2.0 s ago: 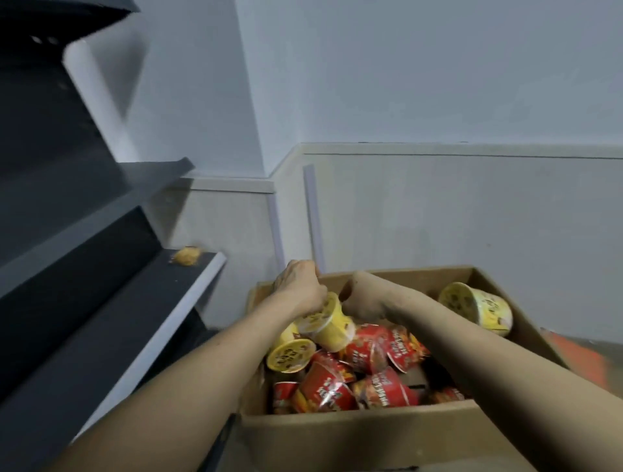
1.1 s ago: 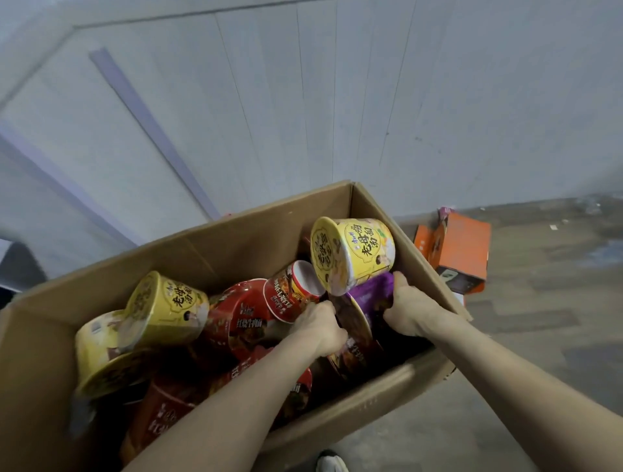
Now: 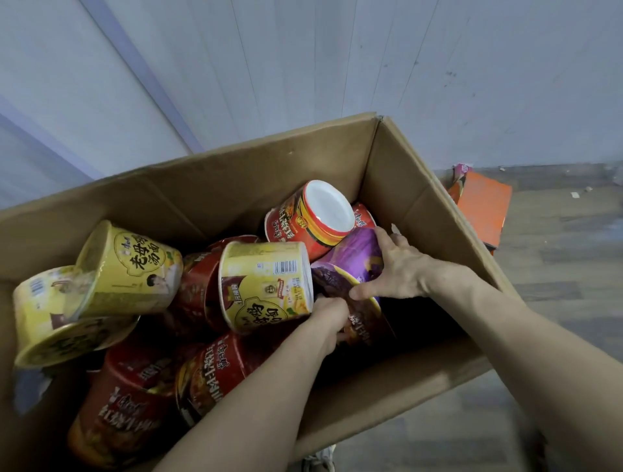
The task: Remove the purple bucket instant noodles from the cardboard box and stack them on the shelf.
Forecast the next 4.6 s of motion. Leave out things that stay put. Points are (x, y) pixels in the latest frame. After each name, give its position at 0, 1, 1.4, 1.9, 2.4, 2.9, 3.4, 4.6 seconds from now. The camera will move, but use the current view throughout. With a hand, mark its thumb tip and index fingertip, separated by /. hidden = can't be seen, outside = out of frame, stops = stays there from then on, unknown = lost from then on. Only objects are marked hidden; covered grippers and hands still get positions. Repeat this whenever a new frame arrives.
purple noodle bucket: (352, 268) (301, 242) (142, 230) hidden hidden hidden hidden hidden
left hand: (345, 298)/(338, 294) (314, 301)/(279, 236) (138, 308)/(123, 206) unknown
right hand: (347, 296)/(376, 224) (332, 198)/(326, 247) (202, 280)/(180, 234) unknown

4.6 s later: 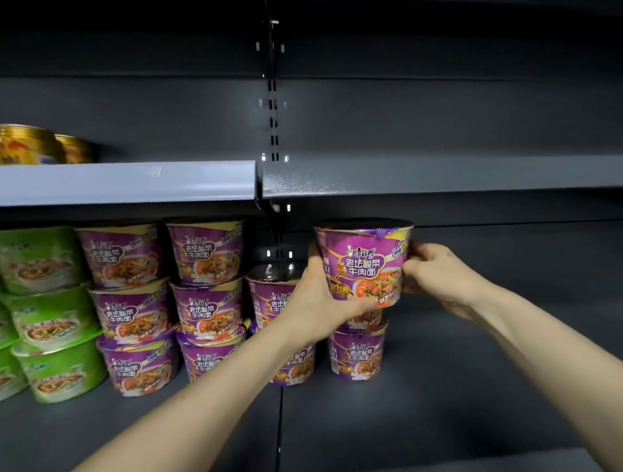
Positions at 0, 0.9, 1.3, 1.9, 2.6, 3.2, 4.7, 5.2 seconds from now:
purple noodle bucket: (364, 265) (358, 243) (360, 245) (362, 245) (366, 245) (365, 245) (389, 244) (392, 244)
purple noodle bucket: (364, 318) (364, 318) (364, 318) (364, 318) (358, 299) (360, 299) (385, 298) (389, 298)
purple noodle bucket: (356, 352) (356, 352) (356, 352) (356, 352) (359, 358) (356, 353) (378, 354) (379, 353)
purple noodle bucket: (274, 297) (274, 297) (274, 297) (274, 297) (274, 297) (282, 297) (309, 298) (312, 297)
purple noodle bucket: (290, 362) (290, 362) (290, 362) (290, 362) (290, 362) (295, 358) (317, 356) (320, 354)
left hand: (380, 305)/(342, 266) (373, 271)/(330, 247) (385, 280)/(328, 250) (379, 287)/(329, 256) (360, 334)/(340, 322) (329, 332)/(320, 341) (334, 352)/(293, 326) (335, 352)/(294, 328)
right hand: (401, 268)/(384, 254) (378, 255)/(369, 250) (370, 260)/(366, 251) (366, 270)/(363, 259) (364, 345)/(362, 326) (361, 341)/(370, 320) (386, 350)/(389, 313) (383, 344)/(393, 309)

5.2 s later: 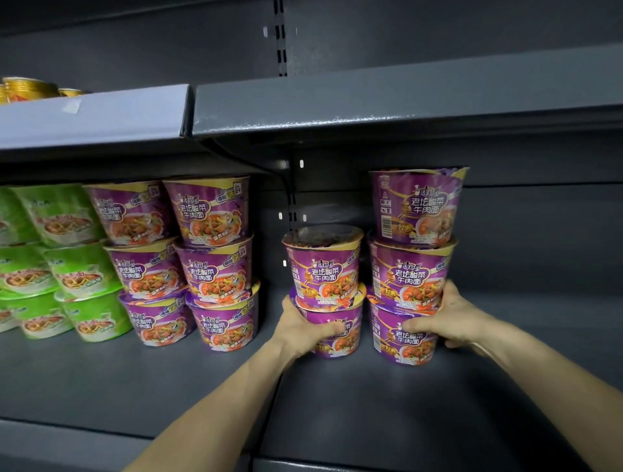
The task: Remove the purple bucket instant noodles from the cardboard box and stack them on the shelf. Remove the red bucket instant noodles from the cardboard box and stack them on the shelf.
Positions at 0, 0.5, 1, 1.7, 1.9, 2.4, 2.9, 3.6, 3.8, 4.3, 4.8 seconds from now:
left hand: (345, 329)/(304, 297) (344, 331)/(309, 300) (352, 345)/(310, 321) outside/(437, 448) outside unknown
right hand: (400, 327)/(422, 287) (417, 330)/(424, 287) (416, 335)/(442, 312) outside outside unknown

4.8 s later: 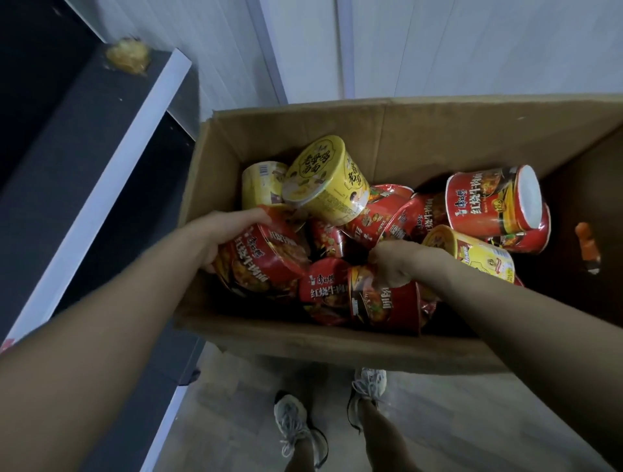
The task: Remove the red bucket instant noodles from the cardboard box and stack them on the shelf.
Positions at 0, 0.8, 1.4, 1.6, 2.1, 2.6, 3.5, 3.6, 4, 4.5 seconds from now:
red noodle bucket: (261, 255) (232, 165) hidden hidden hidden hidden outside outside outside outside
left hand: (277, 219)/(249, 226) (216, 201)/(257, 158) unknown
right hand: (371, 285)/(372, 263) (284, 74)/(299, 90) unknown

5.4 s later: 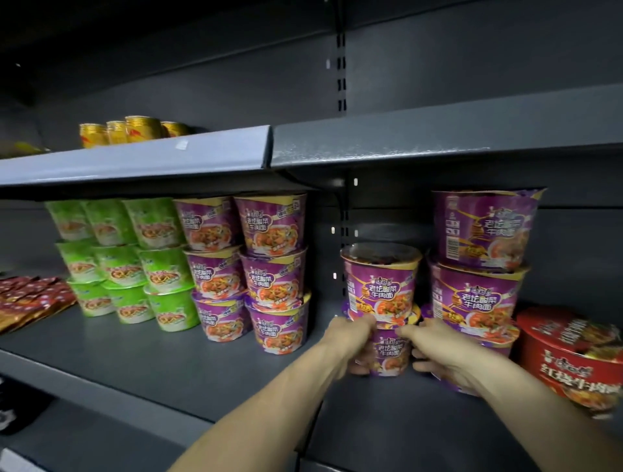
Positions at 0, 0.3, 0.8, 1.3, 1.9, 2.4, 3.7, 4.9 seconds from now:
purple noodle bucket: (486, 229) (486, 229) (486, 229) (486, 229) (483, 226) (428, 216) (378, 234) (389, 222)
purple noodle bucket: (381, 283) (380, 283) (351, 281) (343, 273) (343, 273) (343, 273) (344, 288) (389, 293)
purple noodle bucket: (386, 348) (382, 348) (355, 343) (357, 335) (357, 335) (357, 335) (347, 338) (386, 344)
left hand: (377, 324)/(376, 335) (360, 313)/(365, 329) (336, 312)/(339, 327) (374, 327)/(373, 340) (518, 257)/(475, 243) (454, 261)/(433, 240) (347, 276)/(313, 266) (398, 253)/(373, 230)
right hand: (391, 330)/(397, 331) (389, 340)/(397, 324) (365, 337)/(372, 315) (366, 337)/(369, 317) (511, 267)/(533, 256) (436, 240)/(448, 231) (369, 246)/(388, 216) (387, 243)/(413, 228)

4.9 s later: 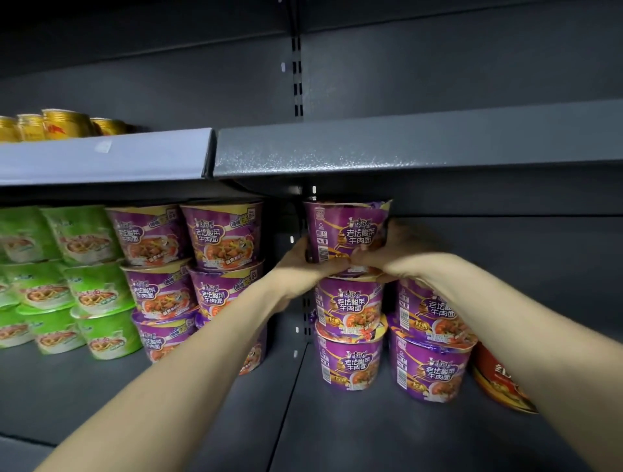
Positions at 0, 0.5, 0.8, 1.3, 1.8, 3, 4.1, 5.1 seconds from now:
purple noodle bucket: (435, 311) (435, 311) (435, 311) (438, 302) (431, 299) (431, 299) (431, 299) hidden
red noodle bucket: (501, 380) (501, 380) (501, 380) (501, 380) (536, 363) (549, 363) outside hidden
left hand: (358, 264)/(332, 239) (356, 286)/(322, 242) (356, 291)/(339, 276) (424, 355)/(404, 355) (512, 401)/(480, 374) (536, 394)/(514, 392) unknown
right hand: (346, 253)/(371, 237) (363, 273)/(371, 256) (369, 277)/(372, 262) (462, 330)/(477, 328) (557, 332)/(548, 313) (559, 395)/(560, 363) unknown

